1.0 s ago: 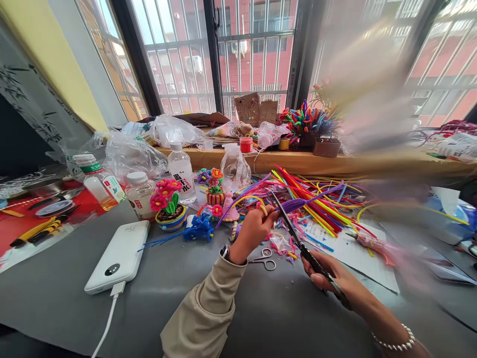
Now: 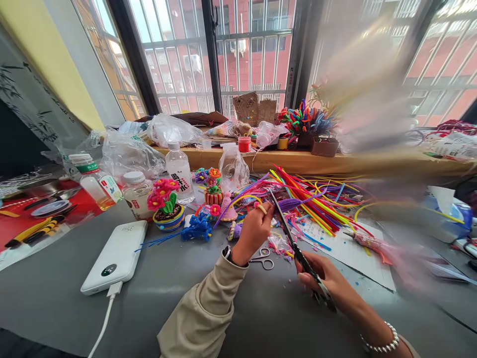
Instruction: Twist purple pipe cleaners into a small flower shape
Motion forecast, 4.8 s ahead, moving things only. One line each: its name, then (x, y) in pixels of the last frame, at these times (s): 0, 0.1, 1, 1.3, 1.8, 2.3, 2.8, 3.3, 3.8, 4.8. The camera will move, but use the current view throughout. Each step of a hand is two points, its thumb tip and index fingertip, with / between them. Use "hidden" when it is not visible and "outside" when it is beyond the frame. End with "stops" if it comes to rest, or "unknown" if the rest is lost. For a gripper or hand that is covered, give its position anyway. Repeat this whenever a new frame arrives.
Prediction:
large black-handled scissors: (297, 253) (298, 249) (299, 252) (298, 250) (300, 253) (299, 251) (307, 245) (349, 247) (355, 258) (355, 258)
bunch of purple pipe cleaners: (284, 205) (285, 206) (283, 210) (284, 210) (281, 211) (279, 212) (268, 215) (257, 219) (269, 225) (256, 211)
left hand: (275, 208)/(272, 221) (276, 209)/(272, 222) (277, 213)/(272, 225) (278, 214)/(276, 226) (278, 214)/(273, 225) (277, 216)/(271, 226) (272, 211)/(270, 221) (262, 215)/(262, 215) (273, 226)/(277, 222) (258, 210)/(262, 207)
right hand: (297, 276)/(302, 276) (301, 274)/(302, 274) (299, 276)/(304, 278) (303, 274)/(304, 276) (302, 277)/(309, 279) (302, 274)/(310, 278) (307, 266)/(302, 264) (346, 262)/(357, 269) (295, 230)/(296, 224) (293, 219)/(293, 207)

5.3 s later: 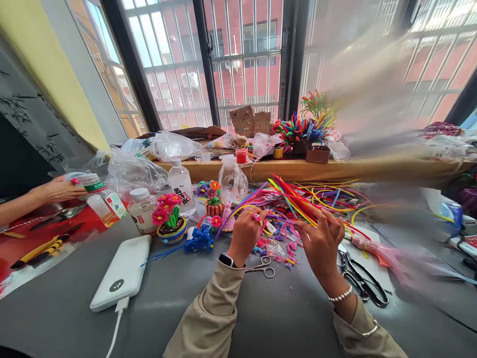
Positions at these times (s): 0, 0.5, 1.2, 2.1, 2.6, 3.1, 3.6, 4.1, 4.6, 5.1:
bunch of purple pipe cleaners: (261, 218) (245, 215) (281, 228) (277, 223) (283, 230) (284, 234) (288, 231) (291, 228) (283, 237) (288, 232)
left hand: (264, 219)/(270, 213) (252, 211)/(252, 208) (284, 231)/(284, 238) (281, 223)/(276, 226) (287, 230)/(277, 236) (288, 229)/(282, 230) (284, 224)/(281, 230) (282, 222)/(280, 227) (278, 220)/(277, 218) (276, 220)/(275, 220)
right hand: (298, 226)/(295, 224) (295, 227)/(290, 226) (289, 230)/(285, 232) (290, 228)/(291, 233) (292, 240)/(289, 245) (284, 241)/(284, 247) (285, 234)/(286, 240) (293, 227)/(289, 231) (279, 241)/(286, 249) (287, 232)/(290, 241)

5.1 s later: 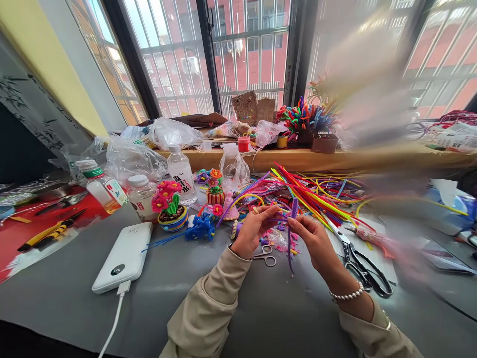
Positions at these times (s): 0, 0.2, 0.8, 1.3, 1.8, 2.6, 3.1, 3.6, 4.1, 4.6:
bunch of purple pipe cleaners: (291, 221) (290, 224) (286, 224) (295, 219) (300, 215) (298, 215) (296, 217) (291, 221) (294, 223) (290, 216)
left hand: (278, 208)/(277, 209) (278, 207)/(276, 206) (281, 208)/(279, 214) (284, 215)/(283, 207) (295, 226)/(295, 229) (284, 217)/(285, 215) (279, 204)/(286, 207) (288, 215)/(290, 219) (294, 221)/(295, 222) (288, 212)/(289, 213)
right hand: (290, 221)/(292, 229) (286, 223)/(292, 234) (285, 226)/(293, 237) (294, 218)/(294, 226) (302, 213)/(299, 218) (299, 215)/(296, 220) (297, 217)/(296, 225) (291, 221)/(289, 228) (301, 214)/(301, 214) (302, 213)/(300, 214)

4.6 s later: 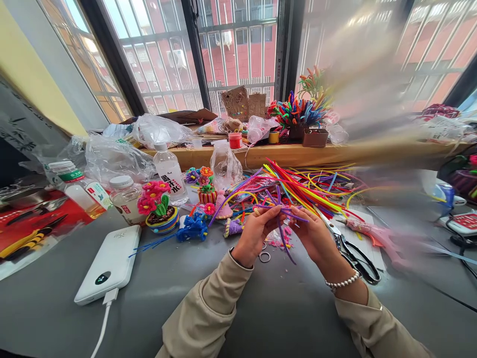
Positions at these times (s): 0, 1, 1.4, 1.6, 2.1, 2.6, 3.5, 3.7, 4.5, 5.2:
bunch of purple pipe cleaners: (282, 212) (281, 214) (273, 213) (275, 213) (285, 217) (279, 215) (286, 213) (285, 223) (281, 223) (279, 218)
left hand: (280, 208)/(281, 209) (281, 209)/(280, 210) (276, 205)/(274, 209) (277, 206)/(276, 209) (289, 216)/(286, 220) (280, 208)/(279, 210) (274, 204)/(276, 205) (268, 201)/(271, 201) (272, 206)/(274, 207) (270, 202)/(268, 203)
right hand: (294, 209)/(292, 209) (288, 211)/(286, 213) (285, 215)/(285, 221) (288, 213)/(286, 219) (294, 208)/(292, 215) (286, 214)/(285, 213) (287, 215)/(288, 220) (283, 222)/(289, 233) (281, 223)/(287, 227) (280, 219)/(286, 225)

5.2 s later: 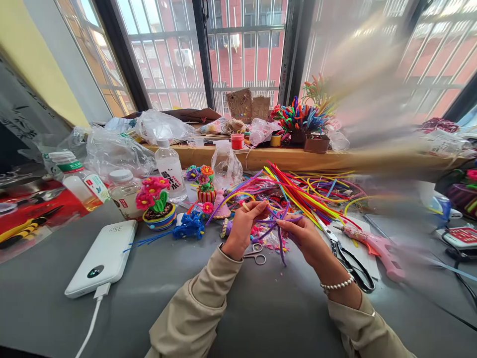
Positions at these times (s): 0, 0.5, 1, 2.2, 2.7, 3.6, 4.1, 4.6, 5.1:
bunch of purple pipe cleaners: (278, 222) (286, 217) (282, 217) (278, 213) (277, 214) (278, 219) (279, 217) (278, 212) (278, 216)
left hand: (269, 205)/(267, 206) (276, 210)/(281, 213) (280, 216)/(279, 216) (274, 210)/(276, 210) (274, 210)/(274, 210) (276, 214)/(270, 209) stops
right hand: (278, 223)/(284, 230) (287, 216)/(290, 222) (290, 213)/(288, 215) (285, 219)/(282, 213) (284, 220)/(281, 215) (283, 226)/(285, 222) (285, 218)/(280, 213) (287, 218)/(282, 206) (285, 219)/(280, 215)

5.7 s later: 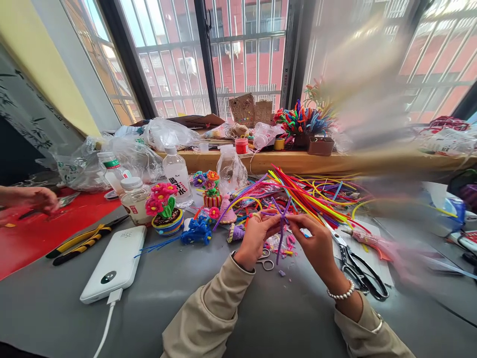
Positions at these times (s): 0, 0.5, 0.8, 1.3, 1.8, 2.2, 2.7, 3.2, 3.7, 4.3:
left hand: (281, 216)/(277, 212) (283, 216)/(279, 213) (283, 217)/(274, 212) (281, 216)/(273, 213) (282, 218)/(273, 215) (279, 217)/(271, 215) (280, 217)/(271, 216) (281, 216)/(267, 212) (279, 213)/(265, 210) (283, 216)/(268, 214)

